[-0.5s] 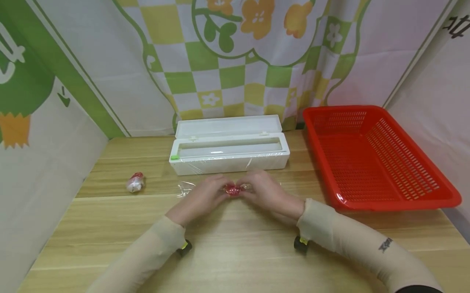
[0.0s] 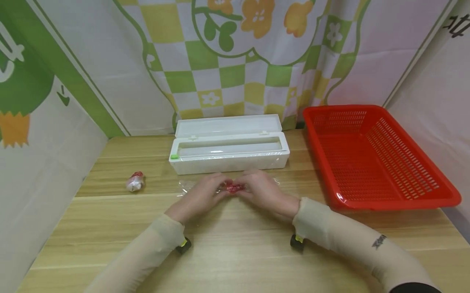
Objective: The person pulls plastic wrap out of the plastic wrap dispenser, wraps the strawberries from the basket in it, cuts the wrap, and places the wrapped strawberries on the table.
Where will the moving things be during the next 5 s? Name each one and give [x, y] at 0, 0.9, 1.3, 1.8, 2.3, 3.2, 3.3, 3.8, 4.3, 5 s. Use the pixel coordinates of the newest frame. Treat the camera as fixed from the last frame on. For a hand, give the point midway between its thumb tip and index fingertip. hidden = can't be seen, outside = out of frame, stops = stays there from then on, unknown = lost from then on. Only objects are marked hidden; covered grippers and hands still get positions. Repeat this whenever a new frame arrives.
sheet of clear plastic wrap: [233, 184] [219, 188] [213, 190] [215, 188] [215, 188] [215, 189] [215, 189] [205, 185] stops
left hand: [228, 188] [195, 196] [187, 190] [178, 168] [175, 164] [173, 166] [173, 166] [173, 166] [172, 164] [169, 164]
right hand: [226, 188] [223, 191] [222, 190] [221, 191] [221, 191] [222, 186] [221, 183] [209, 168] [189, 158] [171, 154]

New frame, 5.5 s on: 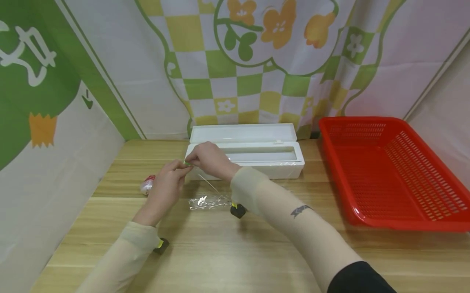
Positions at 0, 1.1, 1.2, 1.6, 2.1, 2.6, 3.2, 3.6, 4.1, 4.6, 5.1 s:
green slide cutter of the dispenser: hidden hidden hidden [196, 165] [213, 164] [230, 164] [239, 162] [243, 162] [261, 161] [275, 161] [290, 161]
right hand: [183, 162] [191, 164] [192, 164] [196, 165] [214, 165] [231, 163] [234, 162] [238, 162] [257, 162] [271, 161] [286, 160]

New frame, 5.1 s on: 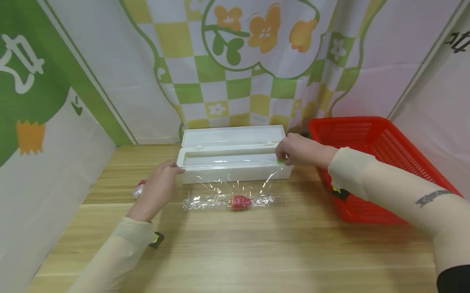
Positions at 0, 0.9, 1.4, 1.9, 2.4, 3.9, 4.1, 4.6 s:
red strawberry: [241, 202] [241, 202] [241, 202] [241, 202] [241, 202] [240, 204] [240, 206] [242, 215]
sheet of clear plastic wrap: [232, 195] [232, 195] [232, 195] [232, 195] [232, 195] [229, 196] [229, 198] [231, 204]
right hand: [277, 160] [287, 158] [286, 157] [282, 155] [269, 171] [231, 203] [230, 205] [233, 214]

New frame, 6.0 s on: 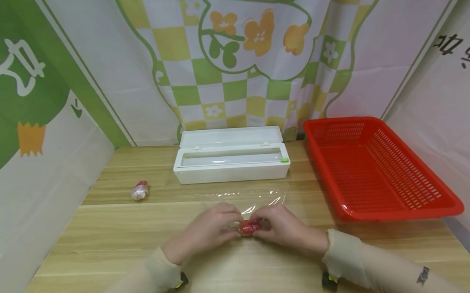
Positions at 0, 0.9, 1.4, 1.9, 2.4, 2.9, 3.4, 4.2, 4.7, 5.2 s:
red strawberry: [249, 228] [247, 232] [249, 229] [249, 231] [249, 226] [248, 226] [248, 217] [247, 213] stops
left hand: [237, 228] [240, 233] [240, 227] [240, 230] [239, 222] [241, 225] [240, 215] [240, 213] stops
right hand: [243, 228] [242, 231] [245, 229] [245, 227] [245, 225] [246, 224] [246, 217] [247, 213] [247, 211] [249, 209]

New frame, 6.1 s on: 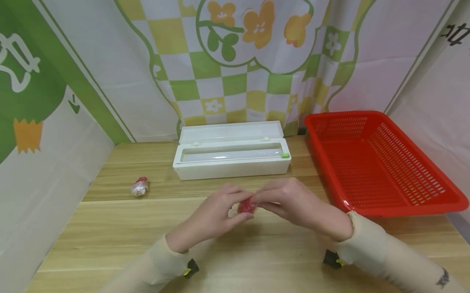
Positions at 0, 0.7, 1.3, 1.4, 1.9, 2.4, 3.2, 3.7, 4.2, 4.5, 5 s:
red strawberry: [247, 206] [244, 198] [245, 195] [245, 195] [245, 195] [245, 195] [246, 195] [247, 191] [245, 193] stops
sheet of clear plastic wrap: [247, 206] [250, 196] [253, 194] [253, 194] [252, 194] [252, 193] [255, 199] [257, 201] [255, 204] [261, 212] [260, 211]
left hand: [249, 205] [245, 199] [245, 197] [245, 197] [246, 196] [243, 194] [240, 190] [238, 185] [242, 190] stops
right hand: [247, 203] [252, 197] [258, 198] [259, 198] [260, 197] [260, 196] [257, 194] [255, 196] [252, 201] stops

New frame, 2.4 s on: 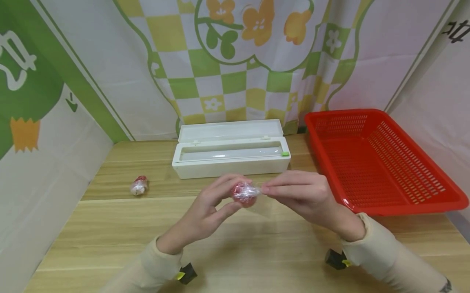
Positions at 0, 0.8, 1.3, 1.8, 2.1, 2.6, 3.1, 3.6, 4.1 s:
sheet of clear plastic wrap: [251, 192] [255, 198] [256, 199] [255, 203] [260, 211] [259, 210] [265, 214] [270, 214] [272, 219]
left hand: [243, 193] [239, 189] [238, 184] [241, 189] [241, 191] [241, 192] [240, 194] [240, 194] [243, 190]
right hand: [259, 194] [256, 193] [254, 194] [251, 199] stops

